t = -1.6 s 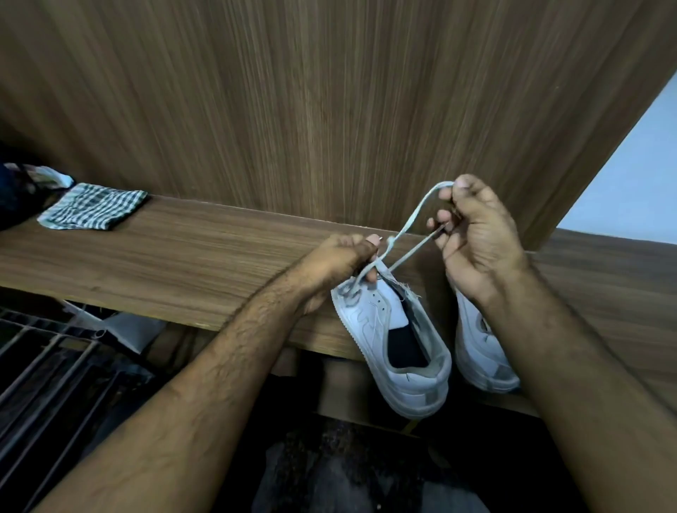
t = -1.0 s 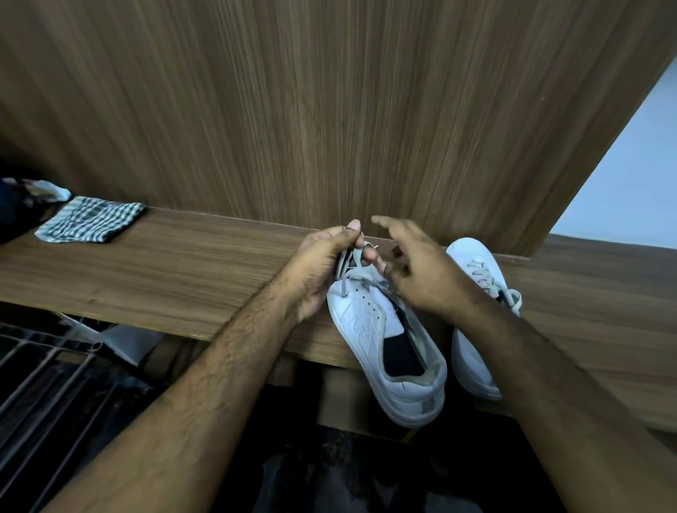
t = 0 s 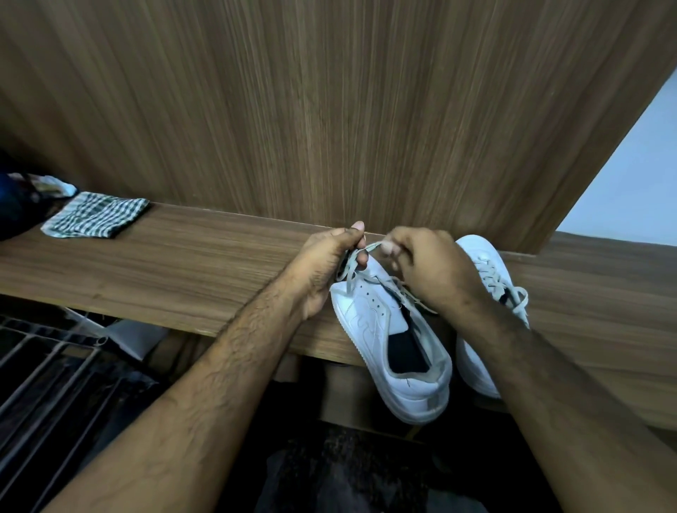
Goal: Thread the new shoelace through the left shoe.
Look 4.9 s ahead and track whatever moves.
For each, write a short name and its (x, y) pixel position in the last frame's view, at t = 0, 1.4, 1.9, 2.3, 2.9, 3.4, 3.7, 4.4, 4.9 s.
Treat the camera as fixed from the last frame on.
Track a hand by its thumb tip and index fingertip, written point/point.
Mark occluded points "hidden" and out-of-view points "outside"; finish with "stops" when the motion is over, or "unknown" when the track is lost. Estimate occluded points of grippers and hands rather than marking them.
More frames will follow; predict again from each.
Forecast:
loose white shoelace: (363, 257) (359, 266) (362, 265) (365, 268) (375, 267) (346, 247) (338, 248) (343, 244) (344, 250)
left hand: (366, 227)/(364, 247) (360, 227)/(369, 237) (364, 238)/(376, 240) (363, 241)/(375, 245) (378, 250)/(383, 260) (346, 231)/(352, 235) (331, 231)/(338, 231) (341, 227)/(346, 226) (344, 241)/(351, 241)
right hand: (394, 244)/(389, 255) (362, 264)/(366, 225) (385, 255)/(386, 238) (382, 255)/(388, 239) (410, 238)/(394, 233) (362, 240)/(366, 234) (343, 273)/(355, 263) (345, 267)/(356, 266) (362, 254)/(357, 257)

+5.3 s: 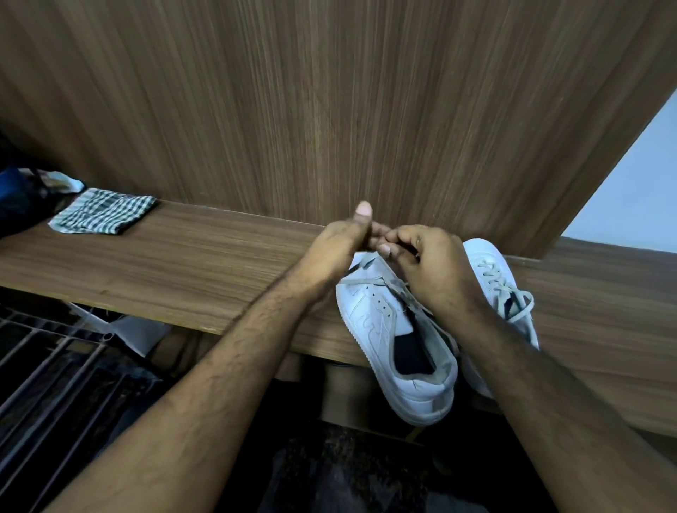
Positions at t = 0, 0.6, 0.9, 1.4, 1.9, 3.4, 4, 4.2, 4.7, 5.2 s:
loose white shoelace: (381, 280) (391, 259) (392, 272) (401, 249) (400, 271) (381, 209) (387, 260) (375, 260) (380, 240) (375, 256)
left hand: (368, 210)/(388, 241) (381, 228)/(386, 253) (387, 234)/(389, 259) (389, 255)/(390, 277) (396, 249)/(392, 271) (368, 224)/(377, 234) (367, 232)/(354, 230) (379, 225)/(378, 228) (353, 236)/(346, 228) (333, 234)/(331, 224)
right hand: (385, 242)/(381, 252) (394, 236)/(384, 232) (382, 237)/(376, 235) (453, 188)/(438, 192) (396, 238)/(399, 271) (433, 205)/(423, 234) (413, 243)/(428, 230) (375, 239)/(378, 244) (409, 213)/(406, 226) (422, 211)/(403, 209)

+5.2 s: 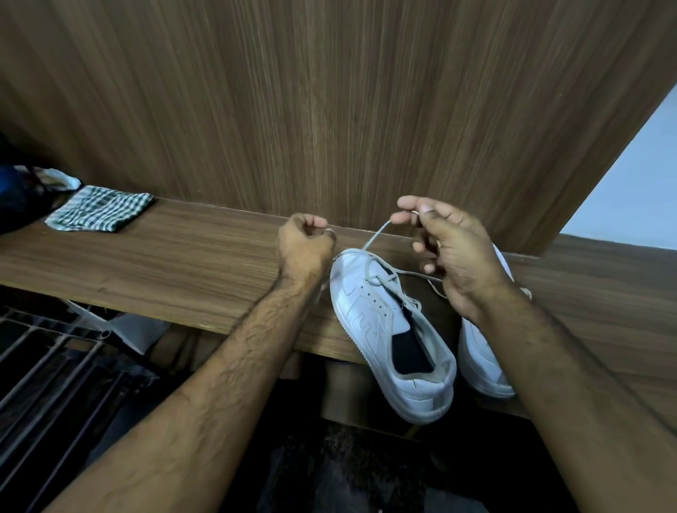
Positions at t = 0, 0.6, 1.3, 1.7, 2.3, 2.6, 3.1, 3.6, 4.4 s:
loose white shoelace: (372, 253) (389, 262) (383, 263) (381, 260) (378, 217) (391, 247) (377, 269) (374, 263) (369, 253)
left hand: (331, 232)/(328, 221) (391, 286)/(359, 274) (343, 193)/(355, 224) (370, 219)/(355, 242) (325, 222)/(340, 228) (352, 215)/(350, 219) (367, 288)/(371, 273) (398, 331)/(370, 287) (338, 318)/(356, 288)
right hand: (420, 208)/(401, 205) (410, 242)/(398, 245) (420, 279)/(432, 280) (395, 223)/(381, 247) (436, 206)/(425, 205) (447, 197)/(466, 153) (383, 252)/(370, 263) (388, 276)/(380, 279) (375, 281)/(373, 279)

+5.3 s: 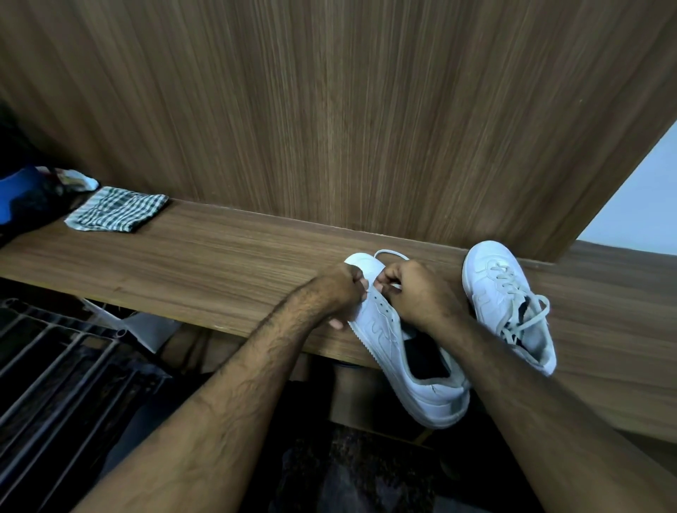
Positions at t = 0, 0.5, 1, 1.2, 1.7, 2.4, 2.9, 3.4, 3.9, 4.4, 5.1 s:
loose white shoelace: (389, 255) (399, 273) (388, 264) (384, 263) (370, 272) (362, 270) (393, 268) (368, 236) (380, 238) (372, 238) (378, 257)
left hand: (366, 288)/(367, 297) (352, 223)/(353, 235) (373, 286)/(359, 298) (385, 255)/(399, 265) (346, 215)/(358, 222) (372, 241)/(380, 252) (405, 246)/(406, 270) (343, 209)/(350, 230) (365, 205)/(392, 229) (337, 247)/(348, 242) (380, 246)/(370, 242)
right hand: (383, 285)/(379, 293) (426, 211)/(418, 243) (391, 256)/(383, 227) (405, 272)/(395, 256) (407, 267)/(403, 265) (399, 250)/(401, 263) (417, 208)/(405, 224) (418, 207)/(422, 249) (403, 245)/(401, 247) (410, 232)/(417, 246) (398, 243)/(402, 242)

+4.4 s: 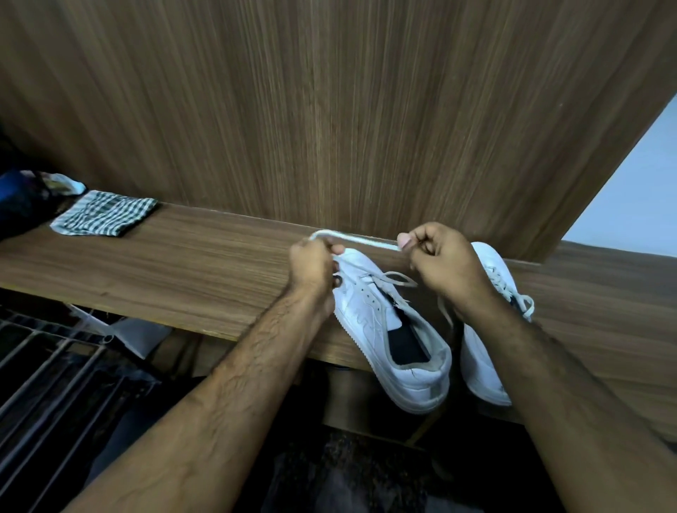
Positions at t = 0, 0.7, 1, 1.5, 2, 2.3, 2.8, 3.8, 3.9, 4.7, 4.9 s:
loose white shoelace: (360, 240) (366, 259) (360, 245) (376, 261) (341, 245) (341, 199) (335, 194) (337, 204) (338, 204) (334, 227) (330, 228)
left hand: (326, 249)/(336, 244) (368, 248)/(358, 244) (327, 263)/(316, 250) (349, 239)/(344, 256) (316, 233)/(324, 220) (317, 192)/(321, 186) (328, 217)/(322, 207) (347, 208)/(364, 218) (349, 208)/(366, 218) (325, 201)/(338, 215) (316, 202)/(328, 210)
right hand: (397, 234)/(404, 248) (385, 245)/(389, 244) (444, 195)/(434, 210) (415, 247)/(419, 219) (381, 235)/(375, 247) (373, 217)/(363, 229) (343, 202)/(329, 201) (354, 216)/(342, 235) (353, 216)/(340, 234) (335, 237)/(333, 258) (331, 240)/(334, 265)

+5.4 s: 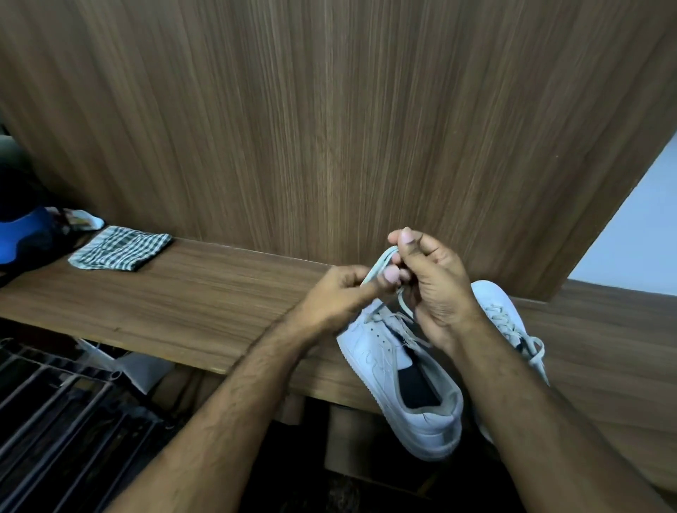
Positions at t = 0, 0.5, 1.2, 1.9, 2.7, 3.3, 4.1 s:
loose white shoelace: (383, 264) (335, 256) (356, 278) (338, 249) (360, 279) (361, 278) (384, 286)
left hand: (397, 270)/(385, 299) (315, 225)/(335, 253) (385, 277)/(370, 296) (325, 223)/(342, 210) (380, 303)/(375, 292) (369, 289)/(362, 288) (401, 299)/(402, 291)
right hand: (399, 232)/(388, 239) (366, 303)/(376, 317) (368, 283)/(373, 304) (362, 297)/(363, 316) (365, 278)/(360, 287) (383, 343)/(391, 339) (394, 374)/(391, 342)

